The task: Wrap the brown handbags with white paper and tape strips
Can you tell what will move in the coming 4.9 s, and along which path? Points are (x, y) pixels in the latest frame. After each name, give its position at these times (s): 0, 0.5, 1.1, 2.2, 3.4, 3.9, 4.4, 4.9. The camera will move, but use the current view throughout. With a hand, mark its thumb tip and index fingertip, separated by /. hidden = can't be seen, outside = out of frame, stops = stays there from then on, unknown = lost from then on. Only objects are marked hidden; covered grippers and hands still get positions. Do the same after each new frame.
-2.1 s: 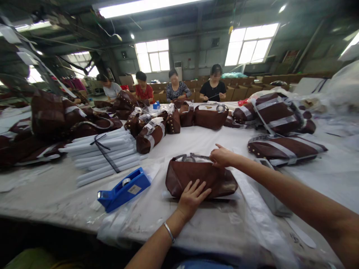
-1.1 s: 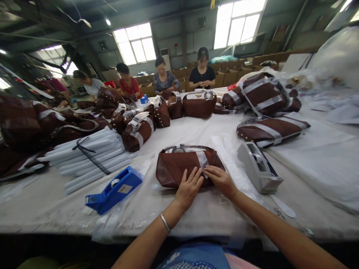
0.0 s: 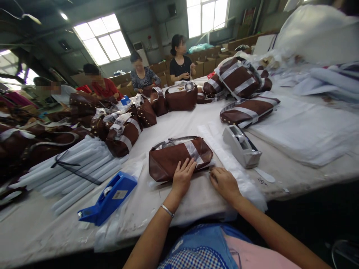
translucent white paper strip: (193, 152) (191, 145) (192, 150) (194, 155) stops
left hand: (187, 172)/(196, 162) (185, 162)/(195, 150) (186, 169)/(195, 159) (191, 170)/(197, 162) (191, 173)/(198, 166) stops
right hand: (212, 175)/(210, 176) (215, 178)/(209, 173) (212, 183)/(206, 177) (182, 142)/(187, 145) (211, 198)/(201, 184) (209, 181)/(204, 180) (209, 191)/(205, 191) (211, 192)/(205, 193)

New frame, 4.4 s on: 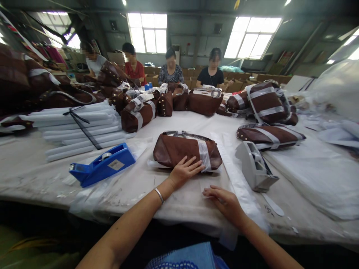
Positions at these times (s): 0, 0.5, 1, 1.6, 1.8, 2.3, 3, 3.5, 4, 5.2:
piece of clear tape: hidden hidden hidden hidden hidden hidden hidden (264, 166) (282, 179) (212, 156)
right hand: (211, 196)/(205, 195) (214, 197)/(207, 196) (210, 160)/(208, 161) (207, 155)/(207, 156) (205, 154)/(206, 155) (201, 152)/(207, 155) (221, 149)/(222, 150) (265, 166)/(265, 170) (289, 177)/(285, 177) (214, 160)/(214, 162)

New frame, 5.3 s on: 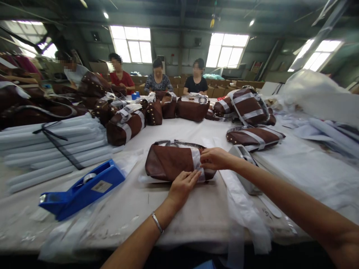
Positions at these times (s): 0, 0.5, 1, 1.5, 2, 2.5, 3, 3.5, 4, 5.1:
brown handbag: (178, 161) (179, 162) (181, 162) (181, 163) (182, 162) (178, 157) (173, 154) (172, 154) (169, 151) (177, 146)
translucent white paper strip: (197, 162) (197, 166) (199, 165) (199, 173) (183, 148) stops
translucent white paper strip: hidden hidden hidden hidden hidden hidden hidden (230, 181) (203, 193) (171, 183)
left hand: (194, 180)/(200, 172) (195, 181)/(200, 172) (193, 180)/(200, 172) (165, 177)/(174, 168) (154, 182)/(166, 171) (160, 185)/(161, 169) (152, 182)/(156, 168) (152, 182)/(155, 168) (150, 182)/(150, 167) (153, 173)/(157, 161)
right hand: (201, 165)/(202, 166) (195, 161)/(194, 154) (197, 138)/(195, 134) (185, 161)/(185, 149) (190, 184)/(188, 187) (181, 179)/(182, 177) (219, 192)/(213, 180) (228, 181)/(222, 179) (197, 182)/(200, 168) (174, 192)/(169, 179)

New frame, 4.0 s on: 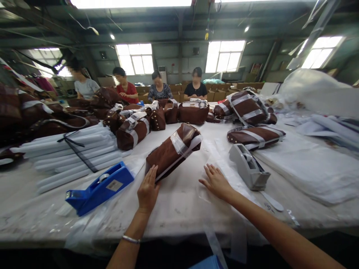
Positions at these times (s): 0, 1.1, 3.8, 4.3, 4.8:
brown handbag: (173, 152) (180, 147) hidden (185, 168) (190, 170)
translucent white paper strip: (206, 191) (176, 181) hidden hidden hidden
left hand: (156, 180)/(156, 166) (159, 172)/(162, 160) unknown
right hand: (200, 180)/(202, 167) (178, 188)/(174, 178) unknown

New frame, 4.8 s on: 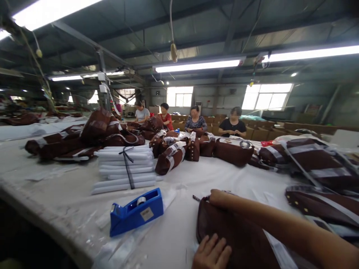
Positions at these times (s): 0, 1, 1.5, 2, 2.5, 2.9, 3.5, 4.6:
brown handbag: (238, 233) (229, 224) (235, 230) (243, 239) (254, 237) (254, 236) (258, 243) (255, 244)
translucent white paper strip: hidden (210, 202) (216, 202) (225, 204) (225, 226) (227, 228) (231, 235) (229, 238)
left hand: (226, 254)/(230, 248) (206, 238)/(205, 231) unknown

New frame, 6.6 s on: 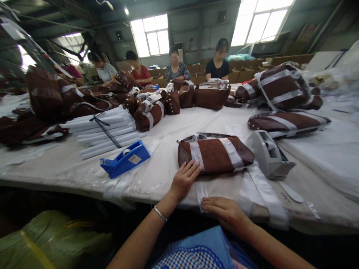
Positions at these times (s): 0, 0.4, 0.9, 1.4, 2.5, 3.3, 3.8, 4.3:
brown handbag: (214, 154) (215, 154) (213, 151) (215, 151) (211, 153) (210, 154) (209, 154) (207, 151)
piece of clear tape: hidden hidden hidden hidden (280, 148) (286, 174) (292, 181) (198, 164)
left hand: (194, 175)/(202, 167) (195, 176)/(203, 169) (195, 180)/(198, 169) (197, 169)/(194, 156) (197, 169)/(199, 163) (197, 169)/(200, 163) (196, 168)/(196, 157) (195, 170)/(190, 153)
right hand: (210, 212)/(201, 209) (214, 202)/(203, 200) (203, 162)/(198, 162) (196, 156)/(197, 156) (280, 151)/(279, 154) (289, 173)/(287, 174) (292, 179)/(289, 178) (203, 165)/(205, 166)

